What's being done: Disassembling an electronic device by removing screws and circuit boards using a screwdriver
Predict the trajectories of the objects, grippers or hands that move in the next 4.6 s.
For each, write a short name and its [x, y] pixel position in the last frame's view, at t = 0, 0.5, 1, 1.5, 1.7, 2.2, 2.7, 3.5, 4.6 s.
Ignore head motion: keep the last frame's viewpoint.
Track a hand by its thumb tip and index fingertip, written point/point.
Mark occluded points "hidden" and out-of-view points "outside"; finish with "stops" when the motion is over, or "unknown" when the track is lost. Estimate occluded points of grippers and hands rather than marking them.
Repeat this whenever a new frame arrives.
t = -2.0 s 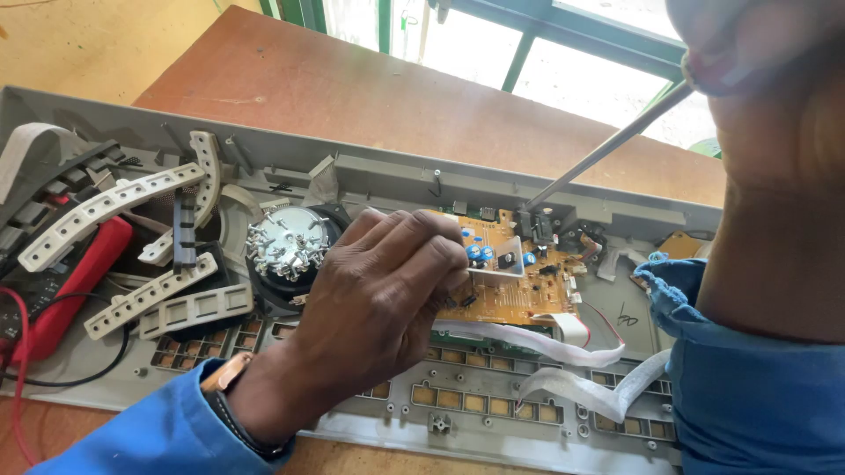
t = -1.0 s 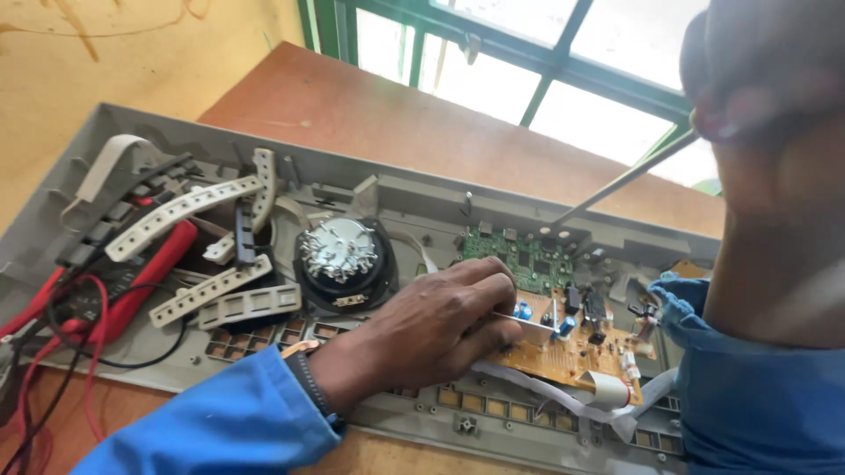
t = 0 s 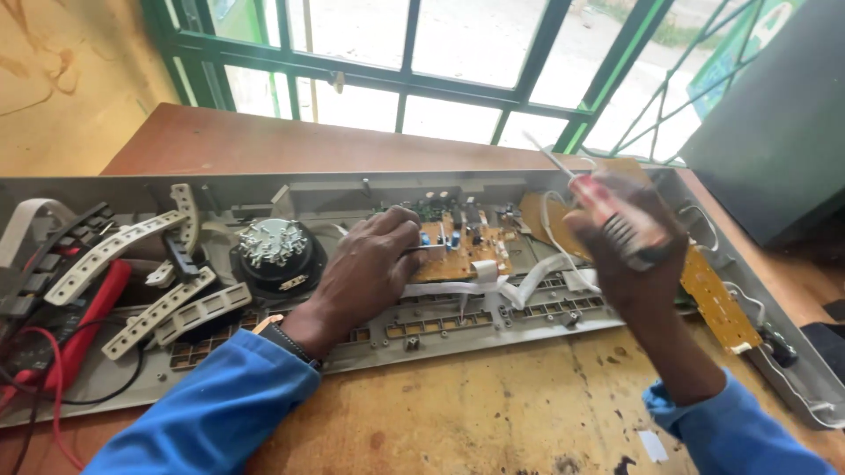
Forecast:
screwdriver with stars-and-stripes handle: [590, 198] [602, 233] [568, 247] [603, 227] [601, 228] [601, 228] [601, 228] [601, 228] [554, 270]
orange circuit board with heat sink and green underside: [456, 251] [451, 210] [465, 213] [552, 282] [541, 283] [554, 331] [583, 306] [654, 195] [599, 200]
long white ribbon cable: [442, 288] [442, 288] [442, 288] [442, 288] [442, 288] [442, 288] [442, 288] [480, 263] [448, 293]
left hand: [424, 255]/[415, 252] [425, 242]/[414, 251] [440, 265]/[446, 263] [510, 373]/[538, 356] [522, 393]/[516, 389] [509, 304]/[487, 275] [482, 296]/[480, 288] [467, 296]/[457, 292] [375, 266]/[392, 220]
right hand: [573, 219]/[595, 199] [552, 252]/[562, 242] [564, 266]/[546, 247] [636, 234]/[538, 246] [599, 261]/[551, 241] [597, 275]/[555, 255] [632, 262]/[596, 245] [683, 211]/[688, 199] [560, 293]/[534, 262]

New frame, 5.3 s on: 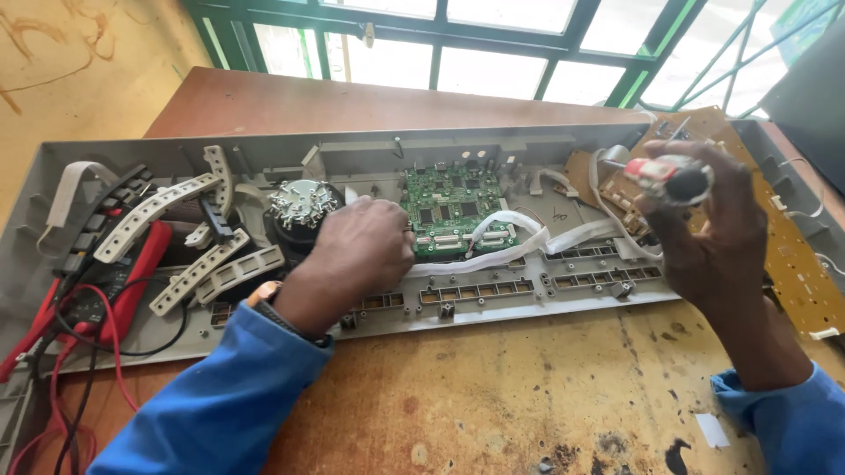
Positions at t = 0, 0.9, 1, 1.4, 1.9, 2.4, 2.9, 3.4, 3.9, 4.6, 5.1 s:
screwdriver with stars-and-stripes handle: [650, 170] [459, 184] [449, 196] [445, 196] [449, 196] [448, 195] [440, 200] [439, 192] [442, 192] [445, 186] [451, 183]
left hand: [403, 233]/[393, 258] [403, 241]/[397, 243] [407, 247]/[402, 234] [405, 252]/[400, 237] [409, 245]/[404, 237] [407, 247]/[404, 237] [405, 249]/[404, 237] [406, 247]/[404, 240] [406, 246]/[406, 238] [414, 248]/[409, 232] [409, 248]/[407, 246]
right hand: [647, 195]/[669, 154] [452, 212]/[448, 180] [449, 231]/[436, 212] [433, 231]/[416, 216] [432, 233]/[422, 218] [428, 230]/[416, 215] [426, 231]/[419, 217] [423, 230]/[418, 218] [423, 227]/[417, 217] [420, 218]/[427, 207] [429, 215]/[428, 202]

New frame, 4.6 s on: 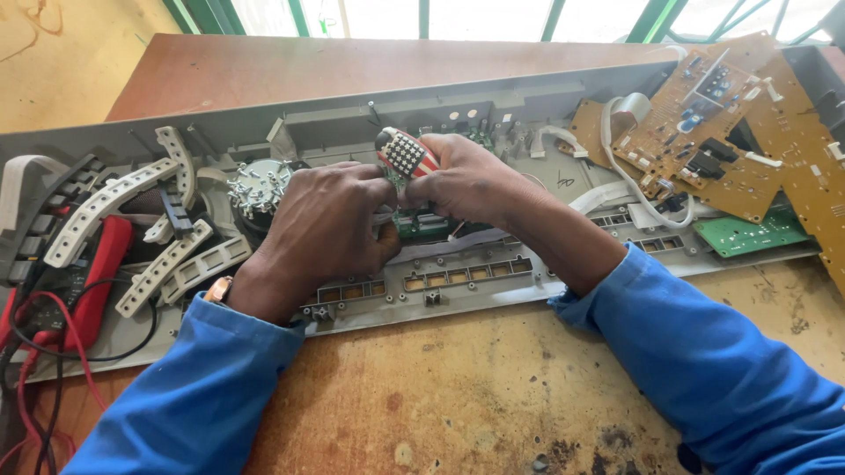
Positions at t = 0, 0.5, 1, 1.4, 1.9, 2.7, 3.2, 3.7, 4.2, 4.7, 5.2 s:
screwdriver with stars-and-stripes handle: [420, 160] [426, 155] [427, 155] [428, 156] [430, 152] [433, 151] [591, 90] [545, 93] [386, 100] [397, 102] [401, 101]
long white ribbon cable: [452, 245] [452, 245] [452, 245] [452, 245] [452, 245] [452, 245] [484, 264] [465, 249] [449, 250] stops
left hand: [393, 231]/[387, 213] [386, 232]/[386, 228] [391, 224]/[380, 222] [397, 223]/[381, 223] [397, 223]/[376, 222] [400, 229]/[400, 224] [426, 289]/[424, 207] [404, 283]/[414, 210] [398, 236]/[397, 232] [345, 250]/[369, 242] [339, 242]/[363, 249]
right hand: [396, 198]/[406, 184] [406, 193]/[406, 177] [408, 190]/[403, 176] [408, 186]/[402, 173] [410, 189]/[406, 177] [413, 188]/[406, 171] outside/[596, 1] outside/[554, 22] outside/[374, 56] outside/[383, 57] outside/[391, 54]

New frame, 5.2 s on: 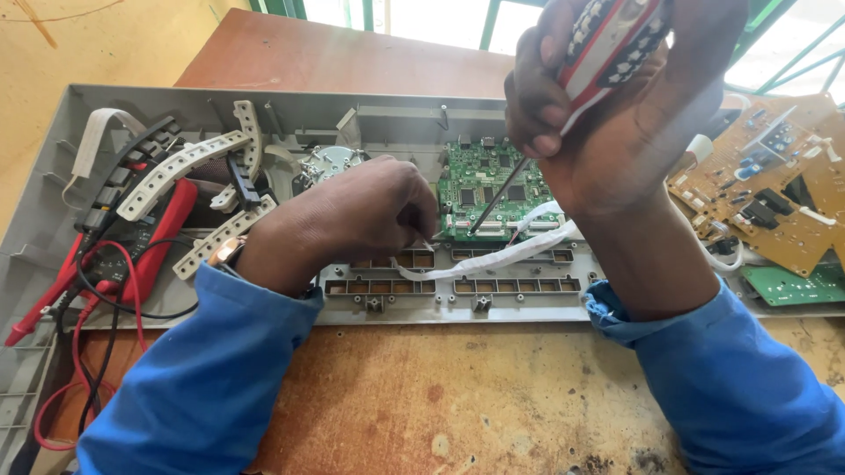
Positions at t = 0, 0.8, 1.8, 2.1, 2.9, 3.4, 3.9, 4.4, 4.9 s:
screwdriver with stars-and-stripes handle: [565, 112] [532, 137] [523, 110] [543, 108] [545, 111] [537, 111] [514, 114] [511, 122] [561, 101]
left hand: [405, 237]/[428, 247] [501, 219]/[512, 193] [501, 189]/[504, 198] [505, 192]/[498, 202] [512, 191]/[508, 191] [515, 191]/[501, 184] [513, 191]/[481, 189] [505, 197]/[480, 195] [491, 245]/[503, 191]
right hand: [719, 25]/[549, 66] [639, 13]/[511, 72] outside/[520, 25] outside/[535, 12] outside/[516, 9] outside/[515, 39] [444, 38]/[482, 60] [426, 53]/[471, 54] outside/[562, 36]

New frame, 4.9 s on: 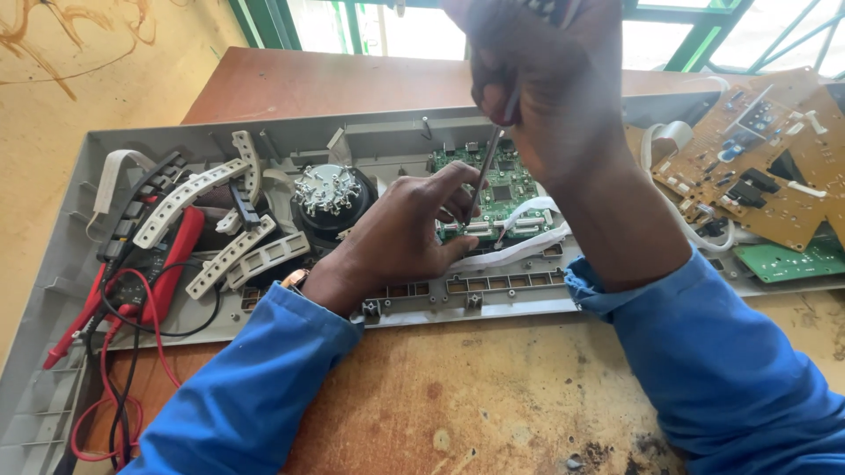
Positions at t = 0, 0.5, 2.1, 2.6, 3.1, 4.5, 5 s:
screwdriver with stars-and-stripes handle: [506, 106] [566, 74] [484, 112] [504, 122] [492, 109] [486, 128] [525, 90]
left hand: [476, 244]/[481, 192] [427, 175]/[427, 172] [473, 189]/[480, 195] [488, 186]/[490, 183] [481, 181]/[492, 174] [483, 200]/[472, 185] [470, 220]/[479, 190]
right hand: [459, 20]/[498, 49] [567, 12]/[586, 21] outside/[488, 56] outside/[512, 52] outside/[478, 43] [448, 40]/[473, 61] [520, 23]/[540, 48]

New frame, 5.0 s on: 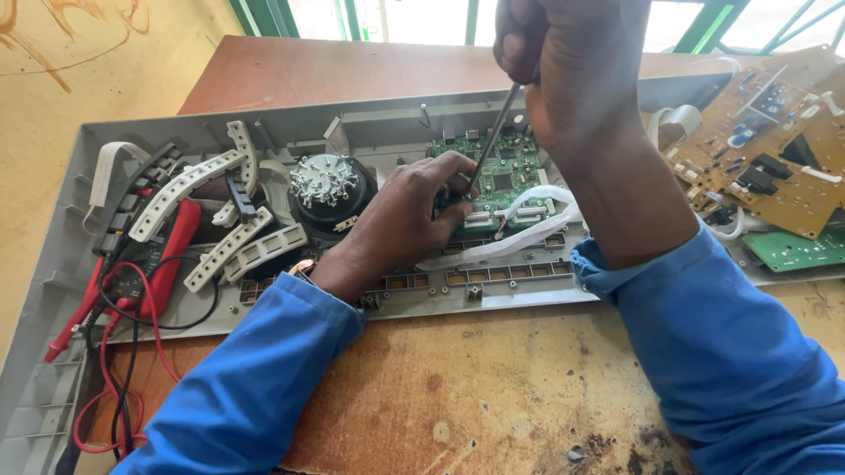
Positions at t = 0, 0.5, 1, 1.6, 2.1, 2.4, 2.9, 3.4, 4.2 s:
screwdriver with stars-and-stripes handle: [523, 73] [561, 51] [555, 59] [661, 76] [670, 80] [663, 85] [674, 87] [676, 84] [667, 96]
long white ribbon cable: [502, 247] [502, 247] [502, 247] [564, 261] [575, 279] [575, 279] [572, 284] [587, 271] [587, 271]
left hand: [469, 210]/[478, 178] [367, 136]/[375, 131] [341, 144]/[323, 118] [555, 287]/[563, 252] [541, 287]/[570, 275] [535, 285]/[570, 272] [551, 290]/[569, 278] [556, 192]/[569, 160] [592, 192]/[589, 194]
right hand: [517, 0]/[539, 27] outside/[562, 18] outside/[572, 2] outside outside/[636, 39] outside/[624, 27] outside/[652, 4] outside/[648, 0] outside

